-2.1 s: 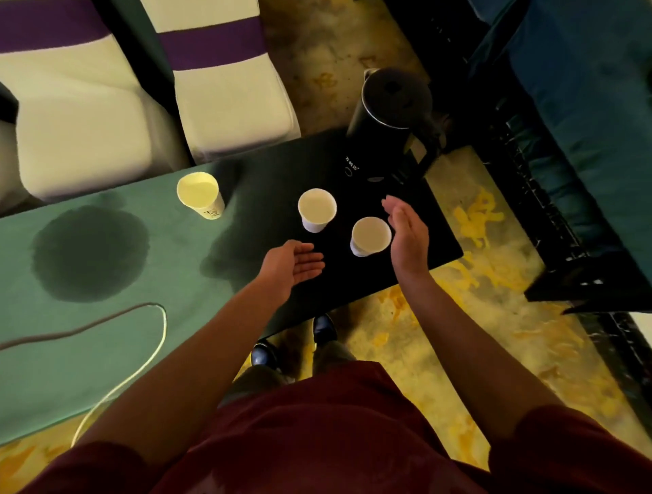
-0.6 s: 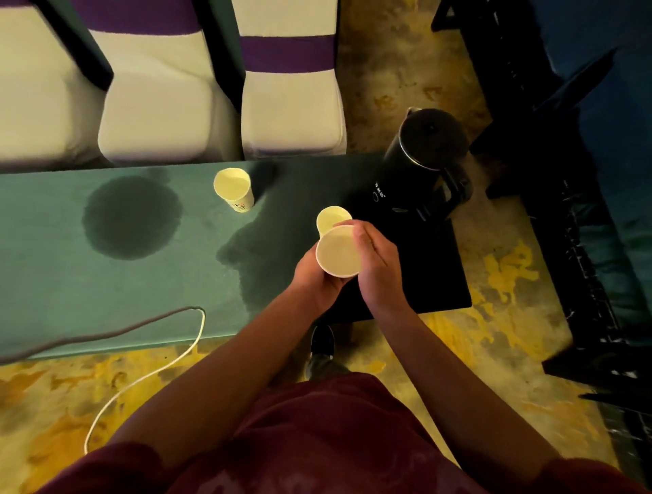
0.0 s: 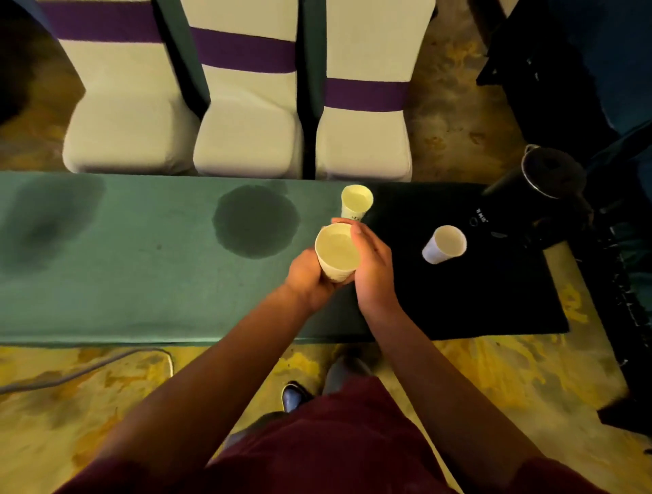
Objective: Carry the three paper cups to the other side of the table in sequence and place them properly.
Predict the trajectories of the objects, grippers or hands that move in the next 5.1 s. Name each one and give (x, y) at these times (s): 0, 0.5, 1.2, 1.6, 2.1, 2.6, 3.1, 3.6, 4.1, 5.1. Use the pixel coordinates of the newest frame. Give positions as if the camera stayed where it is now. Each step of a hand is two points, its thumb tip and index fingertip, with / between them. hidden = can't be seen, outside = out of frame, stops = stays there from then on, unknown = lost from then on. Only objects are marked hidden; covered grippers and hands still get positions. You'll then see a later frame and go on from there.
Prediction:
white paper cup: (337, 252) (236, 217) (214, 199) (208, 201) stops
white paper cup: (445, 244) (445, 244) (445, 244) (445, 244) (445, 244) (445, 244) (445, 244) (443, 245) (459, 237) (257, 265)
left hand: (336, 245)/(343, 242) (243, 213)/(247, 211) (208, 195)/(212, 192) (177, 196)/(188, 194) (162, 233)/(175, 229) (302, 277)/(316, 279) (398, 253)/(410, 256) (410, 251)/(417, 252) (452, 232)/(458, 230) (251, 259)/(260, 251)
right hand: (353, 228)/(335, 224) (247, 195)/(230, 194) (225, 184)/(215, 184) (220, 189)/(212, 189) (275, 197)/(279, 190) (456, 248)/(445, 238) (476, 229)/(469, 222) (460, 234)/(445, 230) (483, 216)/(468, 215) (265, 241)/(244, 242)

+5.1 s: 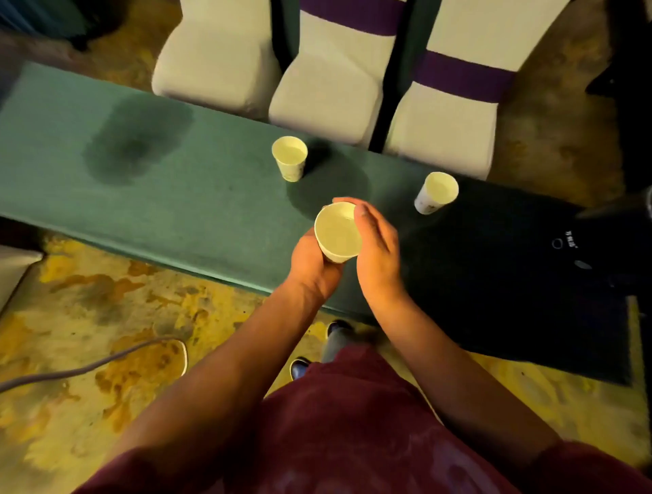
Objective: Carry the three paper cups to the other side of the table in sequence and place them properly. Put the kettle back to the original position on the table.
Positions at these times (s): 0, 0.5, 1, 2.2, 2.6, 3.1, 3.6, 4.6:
white paper cup: (339, 232) (206, 168) (144, 122) (113, 110) (113, 111) (113, 111) hidden hidden
left hand: (332, 224)/(344, 218) (203, 161)/(214, 157) (145, 119)/(149, 112) (97, 111)/(105, 107) (47, 56)/(60, 47) (155, 53)/(167, 45) (380, 161)/(401, 157) outside
right hand: (358, 210)/(336, 205) (204, 132)/(189, 135) (146, 94)/(139, 100) (118, 94)/(124, 98) (120, 67)/(135, 64) (209, 96)/(209, 81) (435, 278)/(442, 256) outside

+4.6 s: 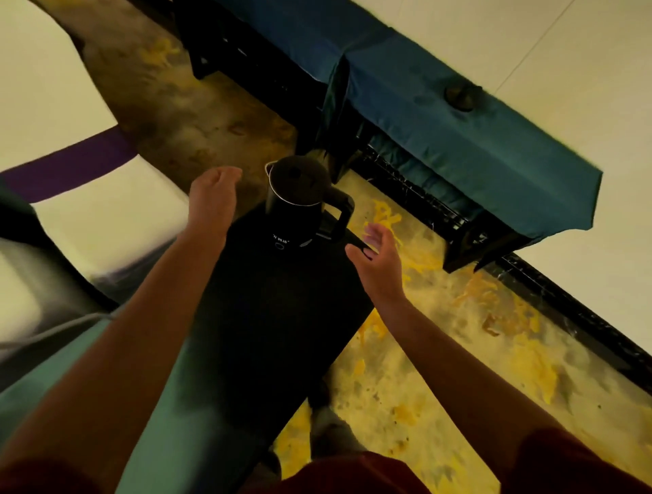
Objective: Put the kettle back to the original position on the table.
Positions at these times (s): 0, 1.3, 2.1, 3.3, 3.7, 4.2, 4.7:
black electric kettle: (297, 202) (348, 154) (546, 105) (524, 28) (510, 27) (495, 39) (486, 55)
left hand: (236, 170)/(246, 176) (324, 111)/(333, 104) (540, 39)/(565, 28) outside outside/(515, 2) (496, 6)/(506, 16) (489, 21)/(498, 31)
right hand: (349, 246)/(368, 227) (385, 168)/(387, 154) (576, 106)/(586, 106) (544, 39)/(553, 24) (529, 39)/(536, 24) (515, 56)/(518, 49) (504, 73)/(504, 72)

